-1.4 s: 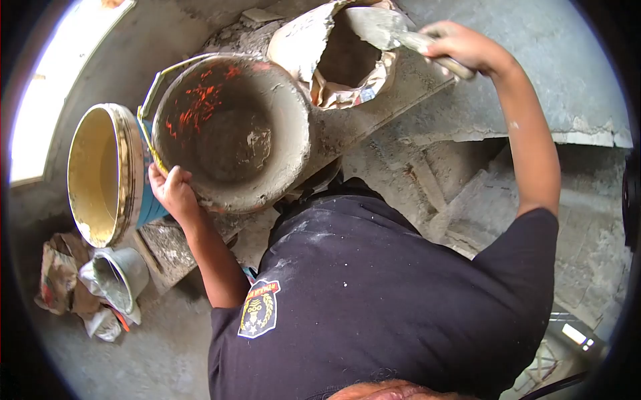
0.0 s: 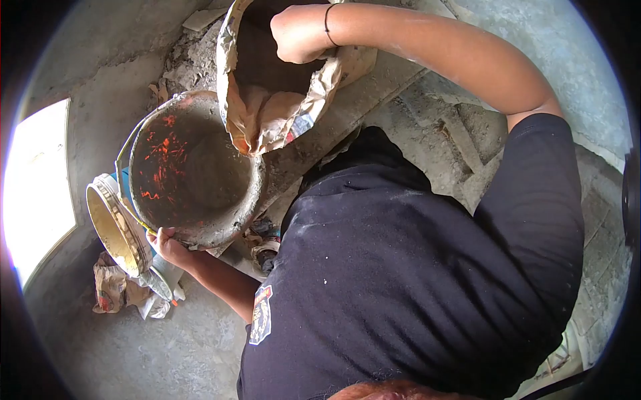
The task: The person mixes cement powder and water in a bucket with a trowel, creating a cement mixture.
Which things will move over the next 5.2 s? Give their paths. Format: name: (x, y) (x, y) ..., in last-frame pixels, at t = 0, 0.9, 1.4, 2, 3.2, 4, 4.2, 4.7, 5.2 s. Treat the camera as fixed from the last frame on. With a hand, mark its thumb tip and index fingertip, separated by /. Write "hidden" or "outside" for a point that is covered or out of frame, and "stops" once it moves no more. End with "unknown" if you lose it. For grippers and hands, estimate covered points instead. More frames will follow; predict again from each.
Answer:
cement-coated orange bucket: (195, 170) (195, 171) (192, 169) (197, 172) (178, 205) (182, 211) stops
metal trowel with wooden handle: hidden hidden (295, 83) (273, 62) (211, 226) (219, 195) (225, 198) (217, 182) (221, 213)
right hand: (294, 48)/(294, 46) (289, 69)/(286, 66) (266, 83)/(276, 87) (263, 54)/(268, 72) (231, 263)/(232, 220) (240, 223)/(238, 190) (255, 227)/(237, 198) (257, 208)/(233, 188) (255, 232)/(235, 212)

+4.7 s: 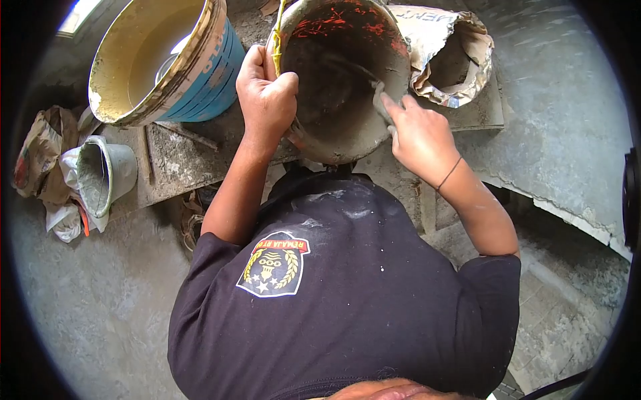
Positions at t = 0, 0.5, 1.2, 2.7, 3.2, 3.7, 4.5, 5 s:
metal trowel with wooden handle: (375, 86) (352, 112) (356, 113) (357, 111) (346, 89) (386, 75) (382, 81) (351, 109)
right hand: (399, 131)/(387, 102) (388, 149)/(373, 121) (391, 150)/(375, 124) (389, 144)/(373, 122) (382, 114)/(373, 98) (429, 97)/(407, 85) (420, 117)/(407, 99) (387, 138)/(378, 124)

